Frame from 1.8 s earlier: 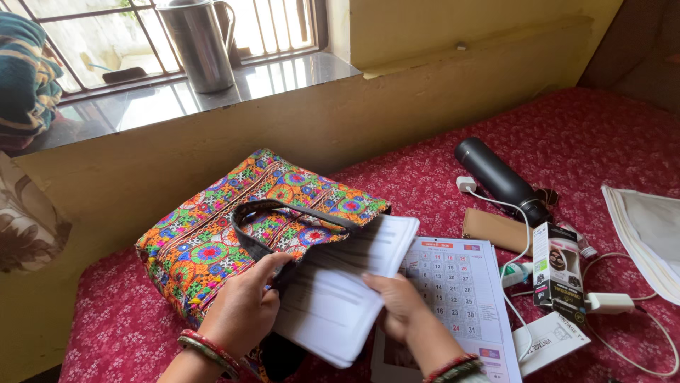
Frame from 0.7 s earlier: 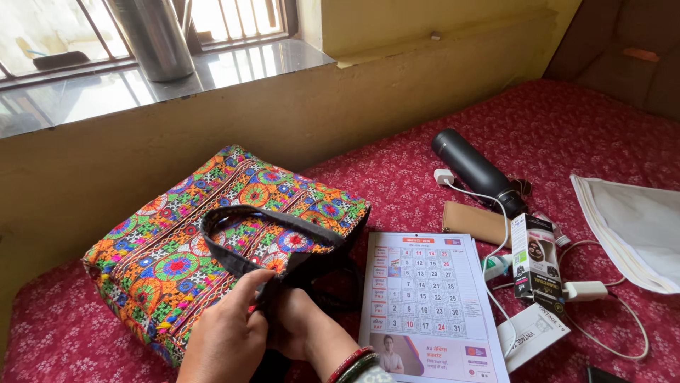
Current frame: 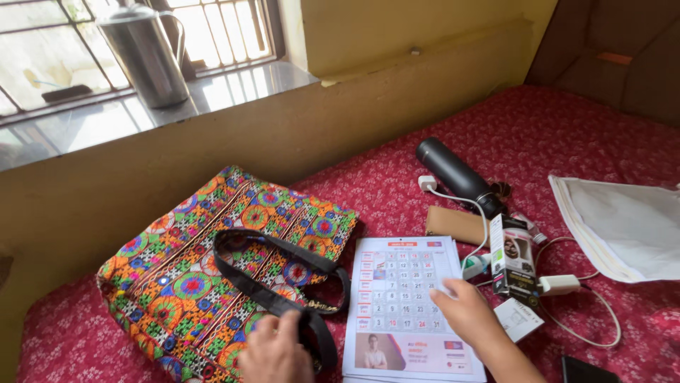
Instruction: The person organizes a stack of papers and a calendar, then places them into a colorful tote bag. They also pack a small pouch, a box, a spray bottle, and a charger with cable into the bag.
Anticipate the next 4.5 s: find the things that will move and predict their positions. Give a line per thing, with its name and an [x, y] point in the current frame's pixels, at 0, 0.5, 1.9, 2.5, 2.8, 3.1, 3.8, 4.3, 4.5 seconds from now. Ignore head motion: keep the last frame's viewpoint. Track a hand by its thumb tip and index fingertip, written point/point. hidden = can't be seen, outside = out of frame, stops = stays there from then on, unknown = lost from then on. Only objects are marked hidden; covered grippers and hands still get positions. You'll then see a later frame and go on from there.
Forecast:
calendar with stacked papers: [410, 306] [404, 300] [401, 271] [375, 266] [372, 270] [376, 269] [385, 266] [385, 256] [382, 260]
left hand: [291, 346]/[294, 311] [362, 350]/[344, 324] [347, 347]/[342, 323] [312, 270]/[272, 240] [307, 252]/[302, 232] [311, 231]/[311, 217] [336, 218]/[350, 199] [305, 256]/[272, 240] [322, 258]/[313, 241]
right hand: [431, 293]/[441, 285] [433, 287]/[438, 282] [414, 278]/[407, 264] [400, 284]/[390, 272] [401, 289]/[391, 274] [401, 291]/[392, 277] [396, 284]/[388, 279] [415, 262]/[399, 260] [405, 273]/[395, 259]

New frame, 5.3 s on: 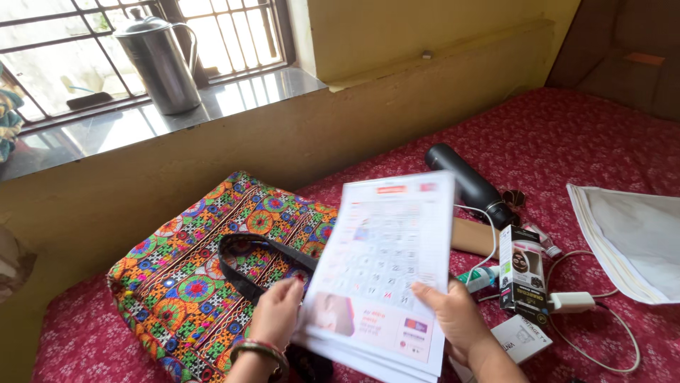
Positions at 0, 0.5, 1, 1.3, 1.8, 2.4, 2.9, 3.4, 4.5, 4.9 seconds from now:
colorful embroidered tote bag: [221, 274] [221, 274] [221, 281] [223, 275] [217, 262] [209, 258] [217, 262] [222, 268] [234, 269] [232, 265]
calendar with stacked papers: [382, 271] [385, 284] [386, 298] [392, 302] [396, 308] [322, 278] [313, 286] [304, 261] hidden hidden
left hand: [300, 285]/[300, 285] [274, 331]/[269, 299] [280, 338]/[278, 312] [243, 309]/[240, 285] [223, 279]/[204, 258] [232, 295]/[223, 264] [244, 298]/[240, 265] [254, 298]/[250, 264] [276, 364]/[235, 317] [271, 369]/[246, 318]
right hand: [417, 287]/[408, 285] [428, 295]/[418, 292] [424, 306]/[413, 301] [428, 309]/[413, 303] [432, 313]/[409, 307] [355, 286]/[341, 295] [317, 282]/[310, 274] [273, 267]/[258, 276] [331, 286]/[351, 269] [348, 282]/[349, 283]

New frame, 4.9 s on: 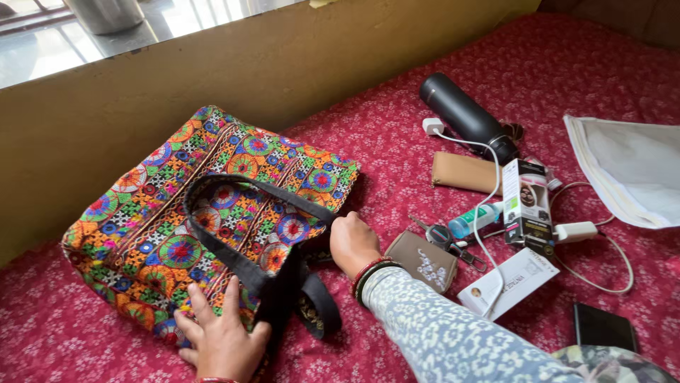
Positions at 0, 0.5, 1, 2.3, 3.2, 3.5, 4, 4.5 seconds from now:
colorful embroidered tote bag: [210, 221] [239, 207] [239, 220] [244, 225] stops
black and white face mask box: [528, 204] [528, 204] [528, 204] [528, 204] [527, 198] [519, 197] [507, 172] [369, 241]
white Vintage T9 box: [508, 284] [508, 284] [508, 284] [508, 284] [496, 267] [456, 237] [450, 257] [451, 255]
small white charger with cable: [496, 165] [496, 165] [514, 176] [508, 168] [476, 175] stops
small brown floral pouch: [423, 262] [423, 262] [423, 262] [418, 267] [409, 246] stops
left hand: [267, 328]/[233, 278] [217, 301]/[216, 266] [242, 310]/[211, 263] [365, 258]/[366, 244] [483, 297]/[464, 264] [450, 267]/[418, 249] [437, 267]/[407, 246] [343, 268]/[357, 268]
right hand: [343, 233]/[343, 233] [342, 278]/[344, 281] [385, 275]/[381, 266] [414, 237]/[414, 229] [491, 231]/[519, 210] [493, 228]/[525, 209] [523, 188]/[503, 185] [394, 252]/[370, 261]

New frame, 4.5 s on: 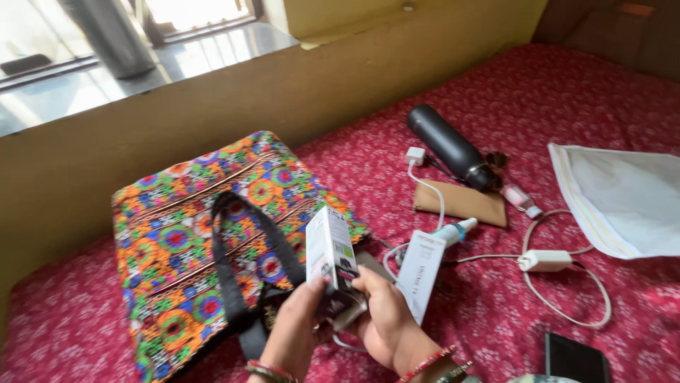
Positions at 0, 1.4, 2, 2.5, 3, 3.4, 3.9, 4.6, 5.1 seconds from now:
black and white face mask box: [334, 259] [334, 255] [323, 257] [316, 246] [315, 248] [312, 247] [314, 246] [324, 241] [322, 239]
left hand: [314, 283]/[331, 283] [329, 304]/[307, 276] [316, 289]/[313, 297] [334, 311]/[311, 263] [311, 299]/[298, 253] [315, 294]/[290, 242] [313, 301]/[299, 249] [311, 286]/[303, 251] [307, 275]/[302, 250]
right hand: [362, 269]/[339, 277] [352, 262]/[331, 270] [344, 260]/[330, 273] [335, 267]/[325, 272] [330, 296]/[318, 269] [328, 291]/[317, 260] [331, 293]/[325, 262] [351, 267]/[348, 243] [337, 265]/[335, 249]

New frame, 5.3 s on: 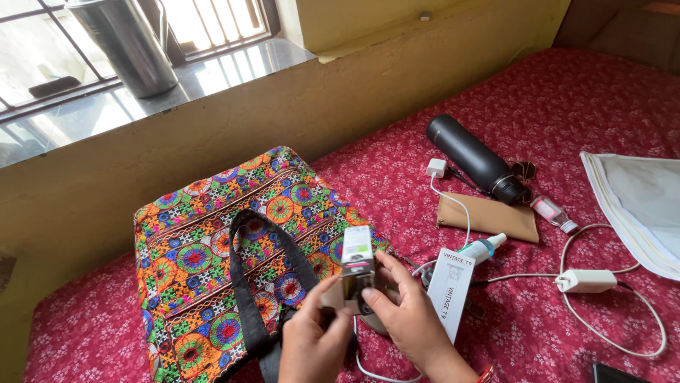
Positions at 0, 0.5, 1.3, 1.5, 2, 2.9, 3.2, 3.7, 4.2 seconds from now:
black and white face mask box: [357, 266] [366, 266] [360, 269] [363, 267] [364, 280] [356, 285] stops
left hand: [346, 308]/[337, 273] [366, 307]/[343, 270] [363, 307]/[332, 270] [363, 308]/[340, 272] [379, 326]/[360, 288] [366, 313]/[343, 285] [367, 313]/[333, 275] [360, 309]/[336, 277] [369, 316]/[340, 286]
right hand: [366, 290]/[368, 252] [373, 287]/[370, 260] [378, 277]/[363, 273] [379, 277]/[371, 279] [390, 266]/[372, 276] [387, 269]/[357, 275] [387, 271]/[357, 279] [383, 276]/[350, 282] [392, 270]/[341, 284]

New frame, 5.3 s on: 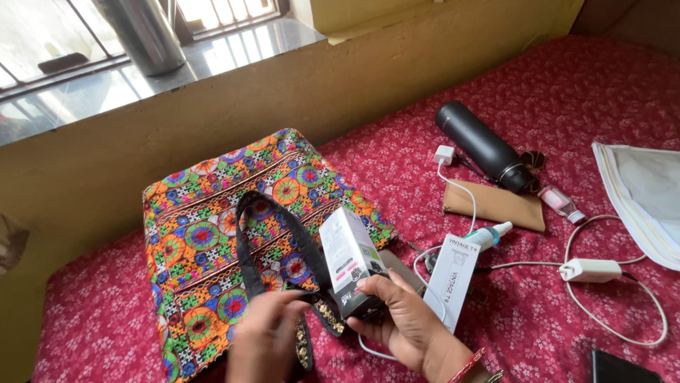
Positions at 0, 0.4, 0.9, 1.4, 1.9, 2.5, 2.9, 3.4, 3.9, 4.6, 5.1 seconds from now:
colorful embroidered tote bag: [257, 242] [258, 237] [253, 236] [229, 219] [232, 219] [238, 225] [244, 230] [262, 235] [255, 251] stops
black and white face mask box: [353, 263] [327, 290] [316, 321] [224, 294] hidden hidden hidden hidden hidden hidden hidden
white Vintage T9 box: [452, 282] [452, 282] [452, 282] [452, 282] [452, 282] [452, 282] [452, 282] [452, 282] [452, 282] [452, 275] [473, 229]
left hand: [302, 307]/[295, 293] [232, 340]/[235, 307] [172, 272]/[172, 274] [137, 254]/[137, 258] [182, 271]/[177, 269] [172, 282]/[167, 275] [188, 295]/[185, 289] [219, 311]/[214, 293] [303, 294]/[284, 269] [462, 324]/[428, 280] [453, 307]/[416, 266]
right hand: [365, 283]/[362, 275] [349, 312]/[337, 294] [357, 347]/[319, 314] [240, 308]/[232, 300] [186, 269]/[186, 271] [199, 286]/[197, 283] [213, 287]/[207, 295] [237, 294]/[236, 279] [356, 275]/[354, 260] [428, 265]/[483, 235] [490, 208]/[531, 192]

